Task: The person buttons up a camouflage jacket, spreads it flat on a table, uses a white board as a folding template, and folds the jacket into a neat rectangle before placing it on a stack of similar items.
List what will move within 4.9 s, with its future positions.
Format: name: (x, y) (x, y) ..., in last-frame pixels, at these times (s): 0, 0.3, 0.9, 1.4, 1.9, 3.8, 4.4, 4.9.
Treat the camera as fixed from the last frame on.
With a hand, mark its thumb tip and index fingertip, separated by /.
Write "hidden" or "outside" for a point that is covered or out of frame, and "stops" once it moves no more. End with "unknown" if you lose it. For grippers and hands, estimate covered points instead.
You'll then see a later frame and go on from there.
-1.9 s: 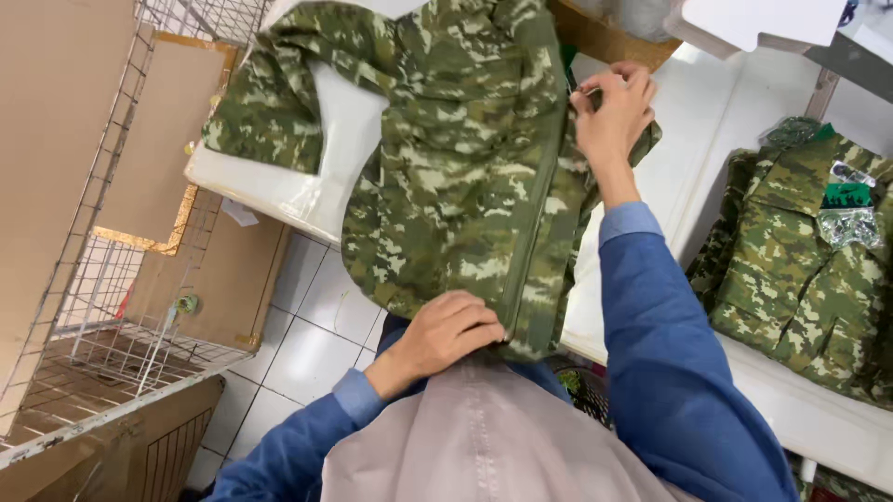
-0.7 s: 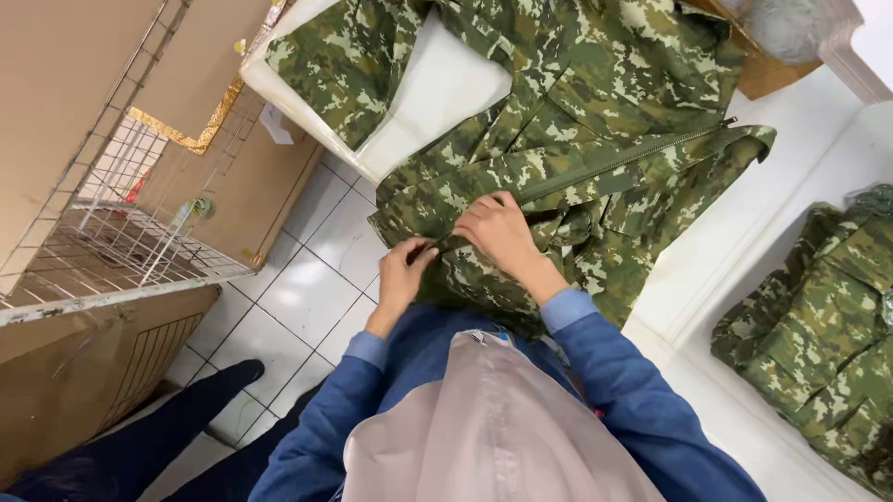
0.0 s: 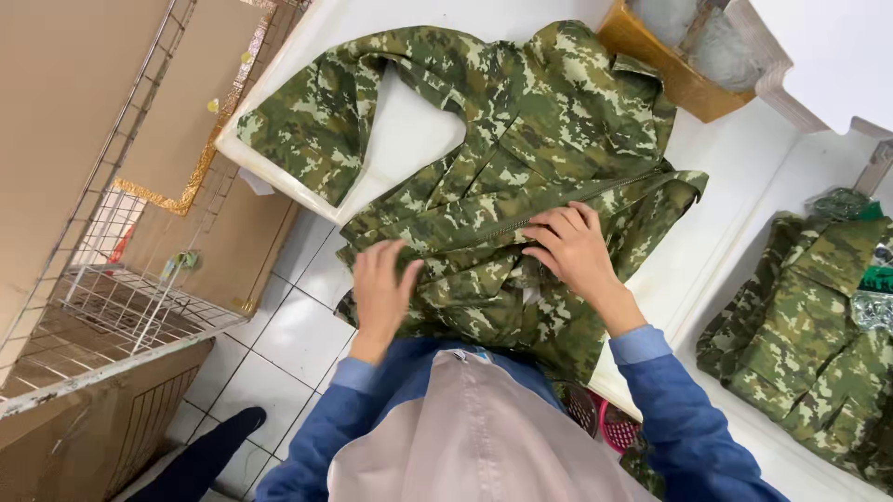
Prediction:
camouflage jacket: (516, 195) (506, 190) (518, 192) (530, 226) (522, 225) hidden hidden (586, 165)
left hand: (419, 270)/(405, 250) (458, 240)/(447, 239) (462, 247)/(447, 218) (527, 271)/(534, 267) (519, 262)/(505, 257) unknown
right hand: (522, 254)/(528, 238) (479, 217)/(495, 215) (648, 210)/(632, 206) (644, 302)/(642, 282) (616, 249)/(628, 254) unknown

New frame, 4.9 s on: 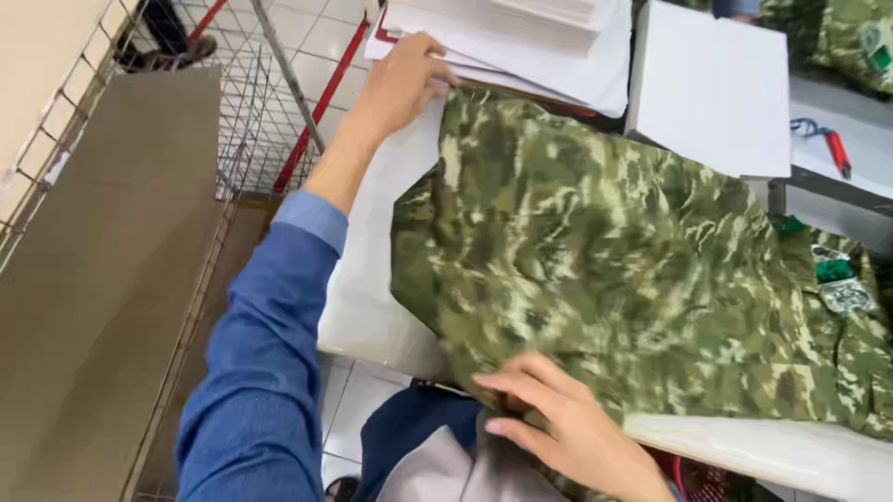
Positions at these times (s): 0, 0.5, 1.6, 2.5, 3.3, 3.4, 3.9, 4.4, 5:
camouflage jacket: (600, 265) (560, 268) (515, 266) (534, 277) (542, 271) (533, 284) (560, 262) (541, 273) (526, 269)
left hand: (443, 93)/(448, 89) (411, 277)/(396, 298) (322, 303)/(328, 307) (414, 267)/(397, 246) (544, 223)/(530, 195) (530, 252)/(528, 213) (487, 149)/(464, 114) (421, 201)/(411, 180) (436, 269)/(417, 244)
right hand: (494, 431)/(472, 386) (644, 393)/(623, 402) (704, 429)/(704, 440) (647, 293)/(675, 289) (677, 371)/(672, 373) (659, 389)/(651, 387) (671, 252)/(705, 230) (619, 286)/(639, 268) (604, 280)/(630, 272)

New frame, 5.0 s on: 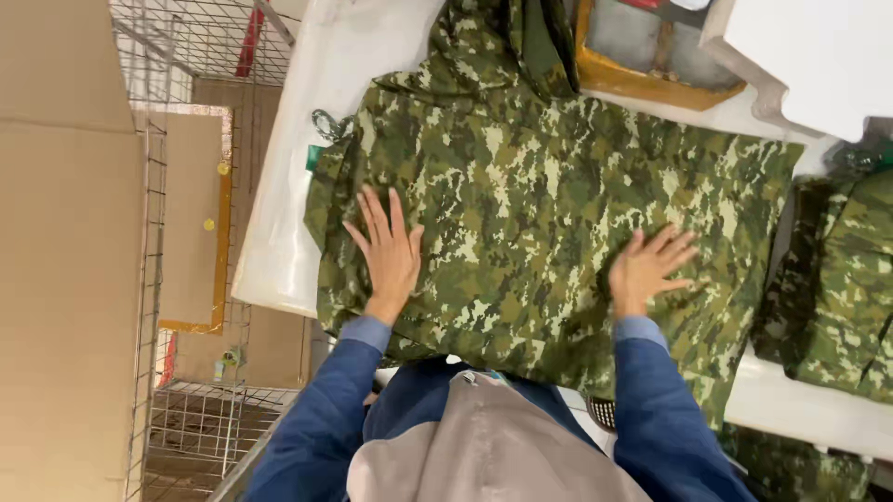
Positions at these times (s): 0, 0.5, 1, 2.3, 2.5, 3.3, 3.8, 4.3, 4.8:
camouflage jacket: (537, 230) (536, 232) (557, 247) (541, 262) (541, 262) (541, 262) (541, 262) (584, 253) (565, 245)
white folding board: (816, 59) (816, 59) (816, 59) outside outside (591, 264) (511, 254) (462, 223) (433, 222)
left hand: (423, 234)/(398, 199) (406, 273)/(362, 253) (380, 194)/(366, 160) (440, 309)/(414, 269) (442, 309)/(416, 268) (502, 313)/(497, 298) (361, 225)/(338, 206) (310, 215)/(299, 196) (352, 246)/(319, 202)
right hand: (634, 236)/(669, 225) (665, 337)/(713, 333) (682, 352)/(730, 351) (841, 141)/(841, 121) outside (652, 304)/(699, 293) (581, 333)/(592, 313) (527, 309)/(540, 275) (485, 301)/(528, 273)

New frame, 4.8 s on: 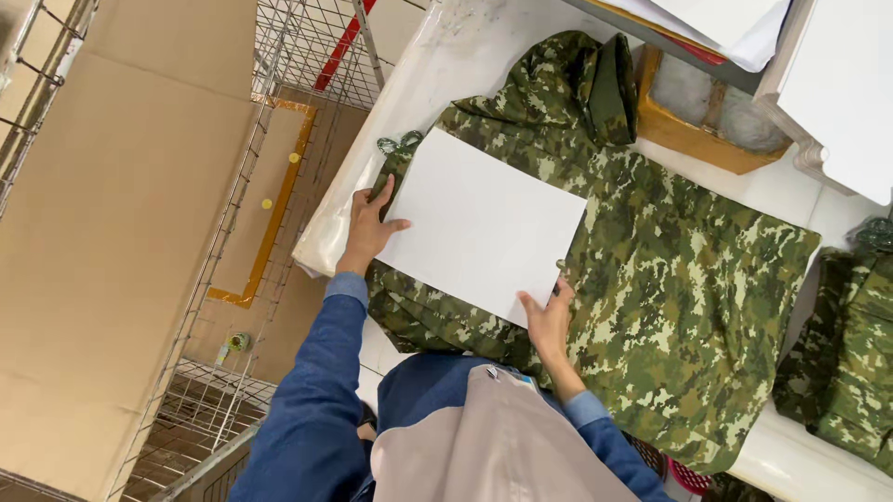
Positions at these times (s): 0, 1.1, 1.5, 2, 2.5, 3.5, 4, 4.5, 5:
camouflage jacket: (600, 265) (595, 266) (593, 265) (596, 269) (591, 263) (595, 250) (593, 251) (592, 249) (610, 245)
white folding board: (481, 226) (480, 219) (481, 219) (481, 216) (484, 200) (469, 171) stops
left hand: (411, 228)/(391, 185) (387, 255)/(378, 274) (372, 268)/(370, 276) (439, 360)/(422, 359) (488, 228)/(469, 238) (442, 254)/(410, 221) (441, 227)/(428, 217) (446, 220)/(435, 208) (442, 215)/(440, 203)
right hand: (520, 300)/(563, 284) (524, 303)/(543, 270) (527, 298)/(544, 269) (521, 297)/(525, 273) (537, 279)/(530, 273) (539, 275)/(561, 244) (543, 272)/(563, 242) (769, 432)/(802, 421) (583, 358)/(595, 327)

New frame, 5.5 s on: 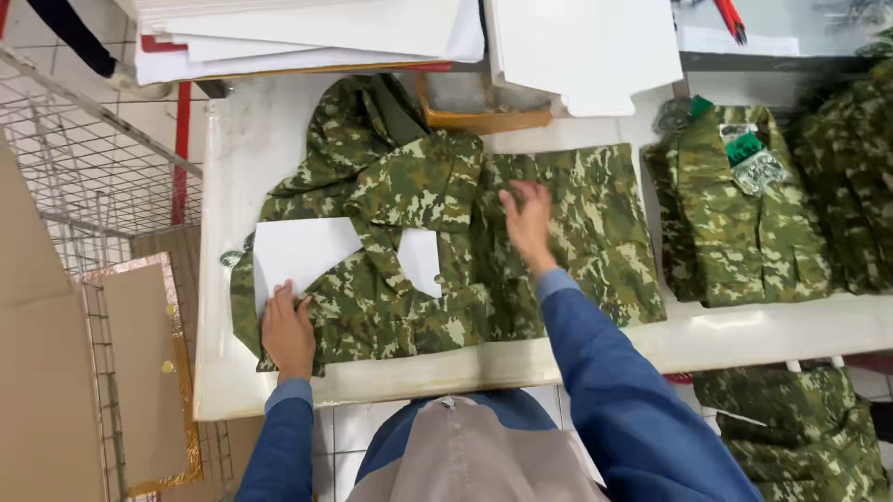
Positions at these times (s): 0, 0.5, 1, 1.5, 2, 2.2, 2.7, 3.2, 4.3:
camouflage jacket: (460, 251) (442, 275) (441, 277) (450, 264) (446, 259) (435, 245) (442, 268) (451, 283) (442, 277)
left hand: (311, 306)/(295, 307) (320, 305)/(295, 297) (300, 315)/(327, 288) (306, 301)/(325, 269) (306, 301)/(325, 248) (308, 301)/(329, 249) (297, 310)/(301, 275) (319, 279)/(308, 264) (341, 272)/(300, 242)
right hand: (510, 199)/(519, 190) (566, 150)/(554, 143) (586, 142)/(618, 100) (566, 293)/(592, 279) (392, 180)/(385, 175) (362, 156)/(377, 126) (421, 312)/(409, 299) (379, 373)/(342, 310) (447, 282)/(436, 276)

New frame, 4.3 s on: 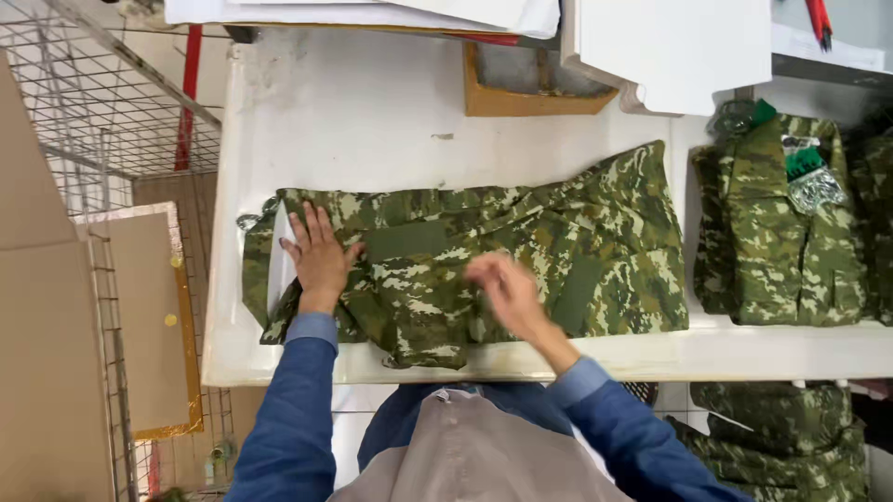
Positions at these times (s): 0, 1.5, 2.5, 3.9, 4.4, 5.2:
camouflage jacket: (467, 265) (465, 288) (464, 287) (464, 285) (469, 288) (435, 285)
left hand: (362, 251)/(320, 216) (352, 278)/(317, 219) (350, 316)/(320, 225) (339, 297)/(340, 299) (341, 291)/(337, 304) (337, 293)/(317, 312)
right hand: (481, 277)/(469, 271) (513, 271)/(530, 258) (587, 308)/(611, 316) (364, 321)/(365, 309) (370, 272)/(363, 269) (501, 65)/(498, 60)

